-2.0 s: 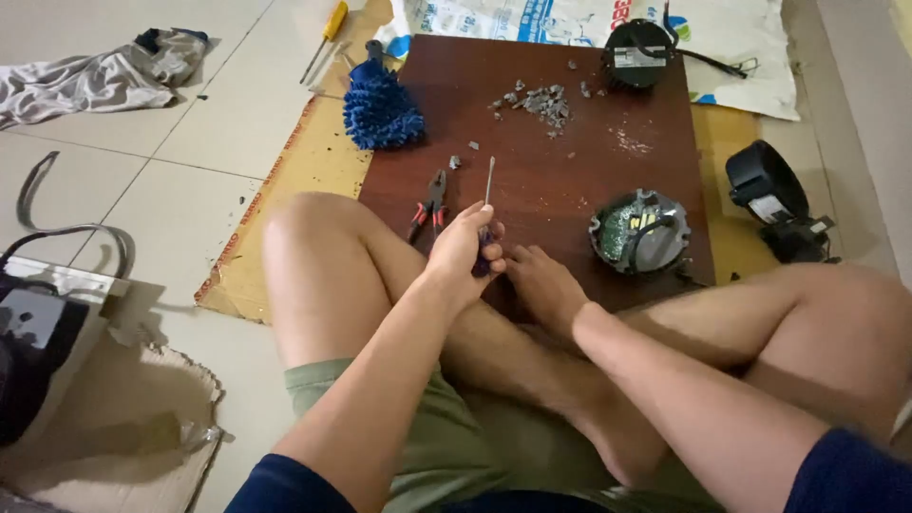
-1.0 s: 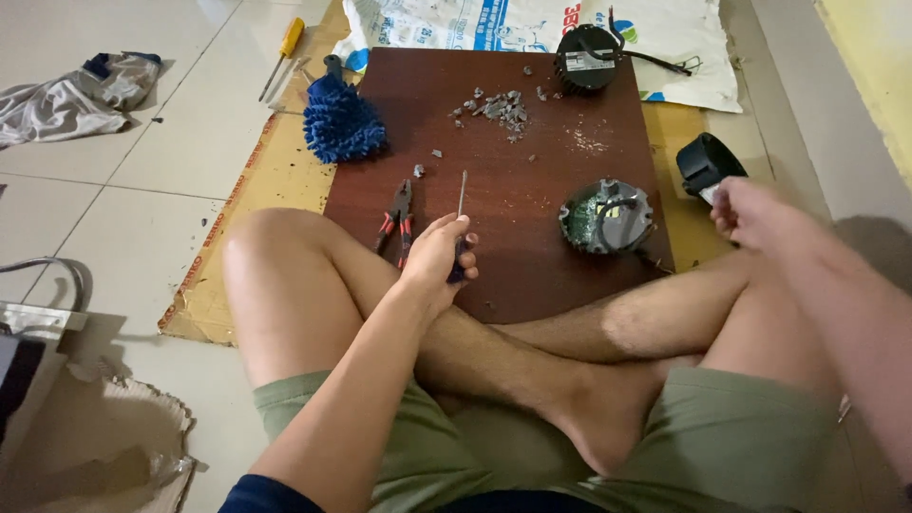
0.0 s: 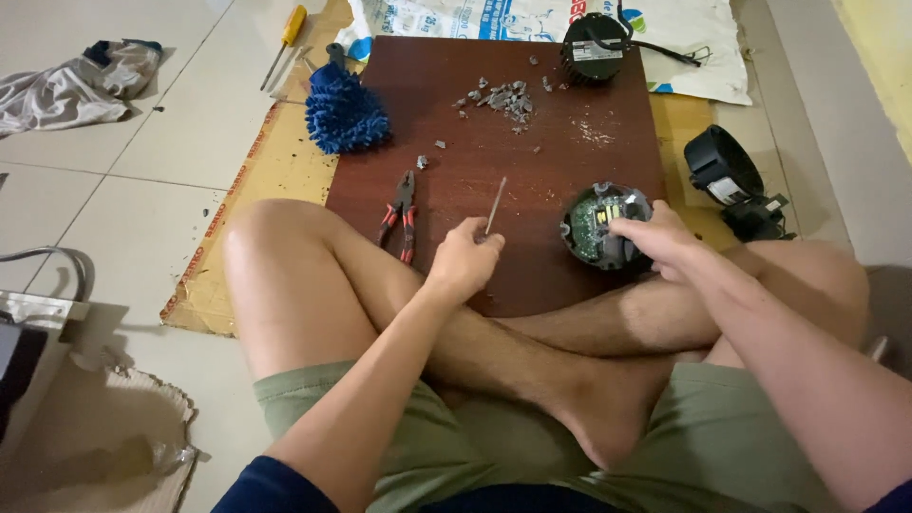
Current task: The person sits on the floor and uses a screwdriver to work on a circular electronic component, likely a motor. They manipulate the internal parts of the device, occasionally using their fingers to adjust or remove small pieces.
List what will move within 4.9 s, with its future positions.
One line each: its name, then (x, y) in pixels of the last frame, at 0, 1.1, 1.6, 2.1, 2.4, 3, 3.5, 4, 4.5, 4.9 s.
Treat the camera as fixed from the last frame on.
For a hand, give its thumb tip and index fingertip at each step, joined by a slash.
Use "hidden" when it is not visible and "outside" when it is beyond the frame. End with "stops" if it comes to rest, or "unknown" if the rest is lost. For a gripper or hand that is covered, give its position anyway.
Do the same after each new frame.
dark-handled flathead screwdriver: (489, 228) (498, 239) (543, 275) stops
blue chenille duster: (346, 113) (346, 113) (346, 113) (346, 113) (325, 140) (322, 146) (376, 126) (435, 146) (384, 229) (384, 229)
yellow screwdriver with a red stripe: hidden hidden (328, 52) (328, 52) (328, 52) (328, 52) (328, 52) (474, 67) (516, 252) (506, 249)
round motor part with exposed green circuit board: (607, 227) (593, 204) (572, 206) stops
left hand: (498, 237)/(485, 224) (497, 273)/(494, 263) (416, 154)/(415, 146) (370, 125)/(386, 144) (314, 104)/(332, 157) (312, 152)/(334, 188) (381, 144)/(411, 169) (429, 161)/(456, 179) (493, 238)/(470, 252) (536, 277)/(528, 292)
right hand: (603, 230)/(643, 215) (593, 197)/(627, 211) (467, 181)/(469, 161) (377, 121)/(388, 116) (311, 92)/(329, 116) (379, 135)/(387, 137) (381, 77)/(361, 27) (483, 79)/(499, 63) (550, 282)/(542, 266) (641, 242)/(672, 244)

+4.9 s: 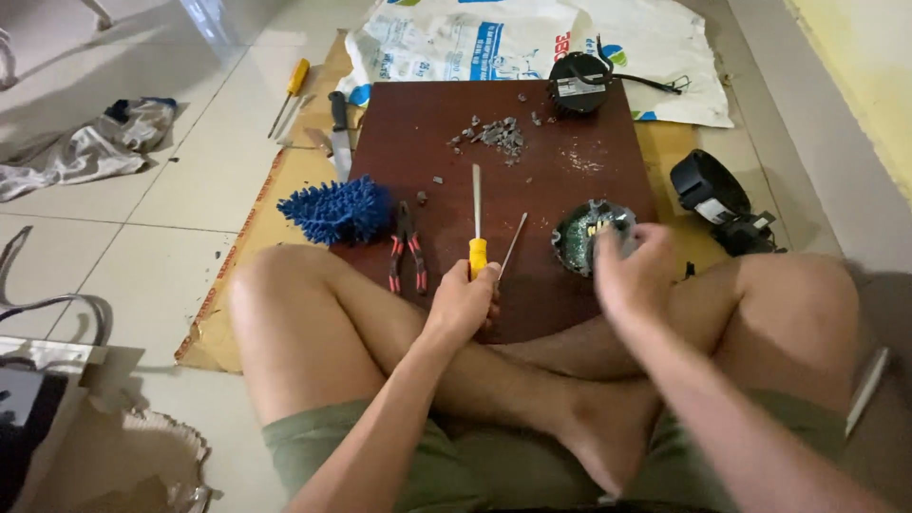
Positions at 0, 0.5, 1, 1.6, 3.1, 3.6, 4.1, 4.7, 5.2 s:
yellow screwdriver with a red stripe: (477, 245) (524, 279) (520, 293) (528, 305) (565, 294) (549, 316) (534, 305) (530, 307) (516, 285)
round motor part with exposed green circuit board: (593, 238) (605, 263) (587, 267) (587, 265) (584, 269) (583, 270) (597, 264) (590, 264) (575, 262)
left hand: (501, 268)/(495, 283) (523, 300)/(515, 286) (522, 311)/(522, 288) (527, 316)/(530, 299) (565, 305)/(564, 297) (545, 339)/(551, 315) (533, 312)/(539, 295) (531, 313)/(532, 296) (519, 290)/(521, 279)
right hand: (598, 234)/(629, 236) (600, 257)/(624, 239) (583, 254)/(616, 233) (583, 253)/(619, 233) (586, 252)/(612, 235) (581, 260)/(605, 234) (582, 279)/(604, 231) (579, 276)/(598, 227) (587, 278)/(570, 234)

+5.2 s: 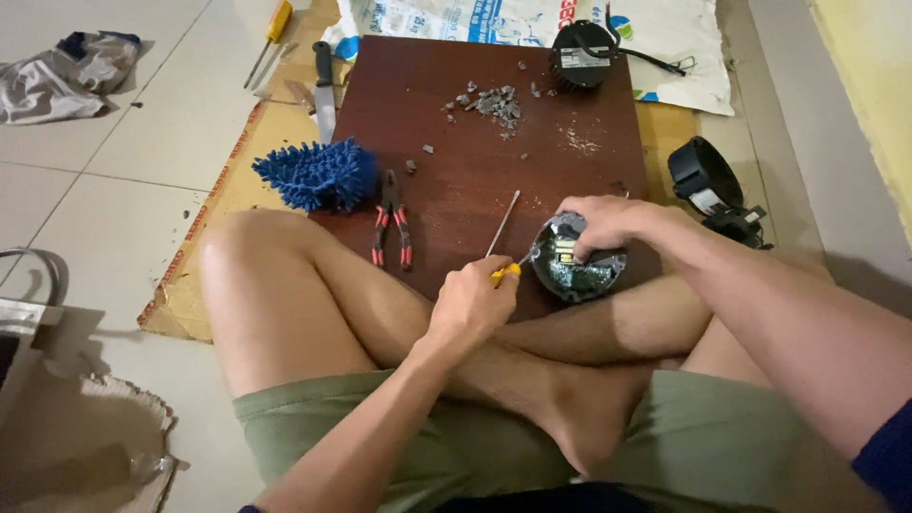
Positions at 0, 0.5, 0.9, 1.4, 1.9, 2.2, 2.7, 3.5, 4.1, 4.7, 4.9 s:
right hand: (578, 265)/(562, 219) (573, 263)/(559, 219) (575, 263)/(560, 219) (573, 263)/(560, 216) (573, 263)/(560, 217) (573, 264)/(562, 220) (574, 266)/(560, 219) (572, 263)/(554, 225) (575, 261)/(550, 217) (562, 252)/(577, 186) (570, 268)/(628, 241)

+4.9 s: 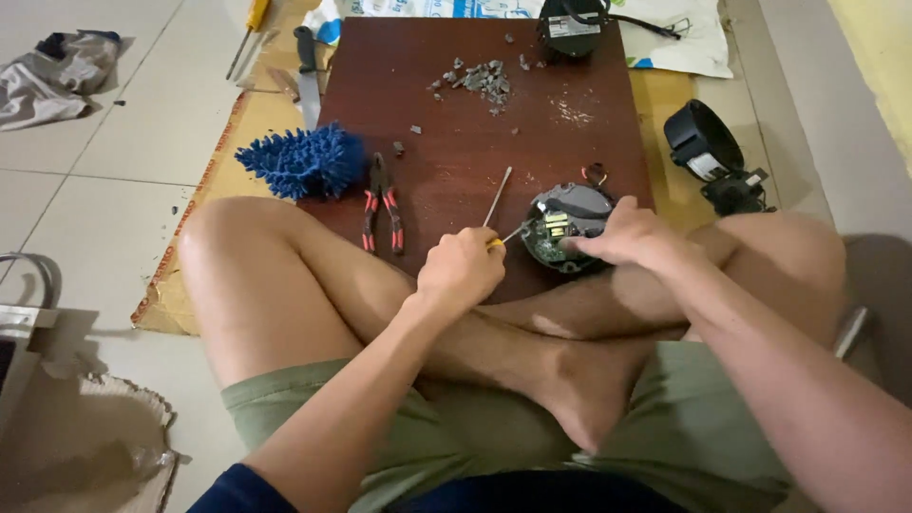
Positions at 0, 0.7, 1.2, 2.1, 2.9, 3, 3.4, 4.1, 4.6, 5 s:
yellow screwdriver with a red stripe: (497, 244) (499, 260) (502, 264) (515, 265) (501, 273) (506, 269) (501, 268) (497, 261) stops
left hand: (497, 251)/(499, 244) (489, 272)/(493, 270) (494, 278)/(490, 277) (513, 256)/(515, 268) (496, 260)/(504, 272) (513, 278)/(508, 281) (504, 267)/(492, 270) (508, 265)/(486, 258) (505, 274)/(485, 257) (487, 243)/(478, 258)
right hand: (567, 244)/(626, 213) (556, 202)/(593, 197) (552, 204)/(591, 196) (553, 204)/(586, 182) (550, 216)/(585, 195) (550, 215)/(588, 195) (554, 215)/(591, 196) (563, 207)/(601, 193) stops

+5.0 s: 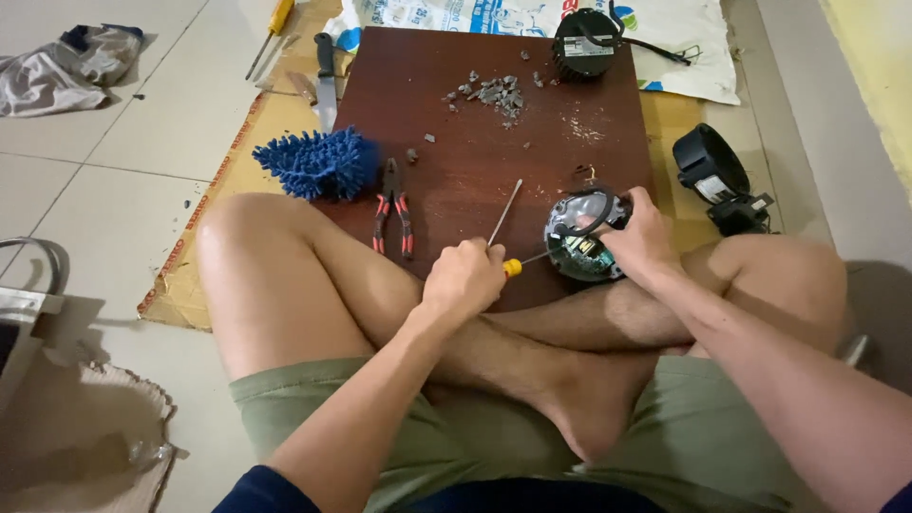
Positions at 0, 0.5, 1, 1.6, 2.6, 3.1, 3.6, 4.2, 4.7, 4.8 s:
left hand: (498, 251)/(487, 266) (504, 255)/(488, 262) (517, 262)/(493, 265) (507, 286)/(485, 265) (497, 255)/(488, 268) (489, 245)/(479, 262) (503, 259)/(495, 278) (500, 242)/(485, 257) (502, 240)/(493, 264) (507, 283)/(483, 253)

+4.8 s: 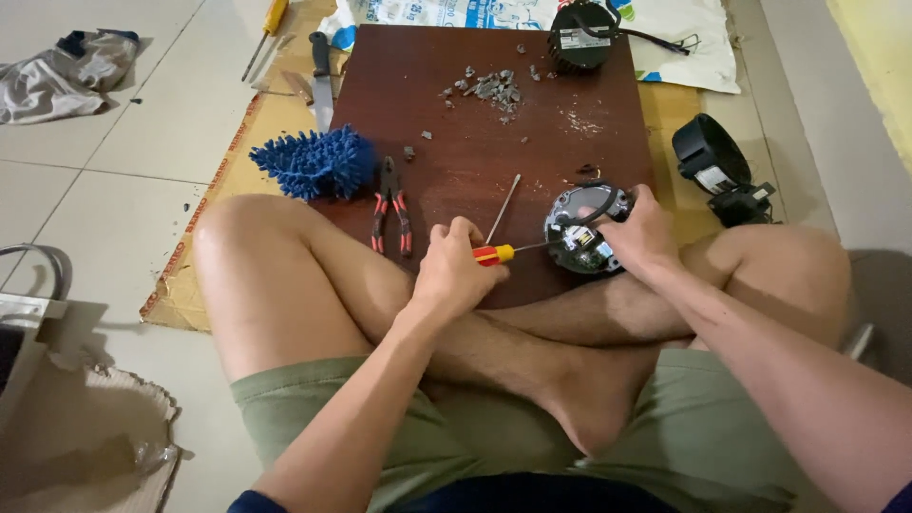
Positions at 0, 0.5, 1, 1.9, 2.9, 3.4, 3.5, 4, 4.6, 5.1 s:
yellow screwdriver with a red stripe: (503, 252) (503, 248) (506, 248) (499, 248) (503, 246) (506, 246) (507, 249) (507, 248) (485, 218) (507, 231)
left hand: (504, 279)/(481, 250) (495, 270)/(485, 237) (496, 272)/(479, 235) (475, 228)/(463, 242) (490, 242)/(470, 241) (503, 252)/(478, 237) (498, 261)/(485, 242) (507, 255)/(491, 248) (472, 213)/(463, 217) (487, 233)/(479, 227)
right hand: (579, 210)/(618, 202) (580, 209)/(619, 202) (582, 211)/(622, 202) (589, 216)/(612, 199) (578, 211)/(618, 204) (586, 212)/(624, 208) (589, 212)/(626, 207) (577, 211)/(617, 207) (574, 212)/(602, 218) (572, 209)/(606, 221)

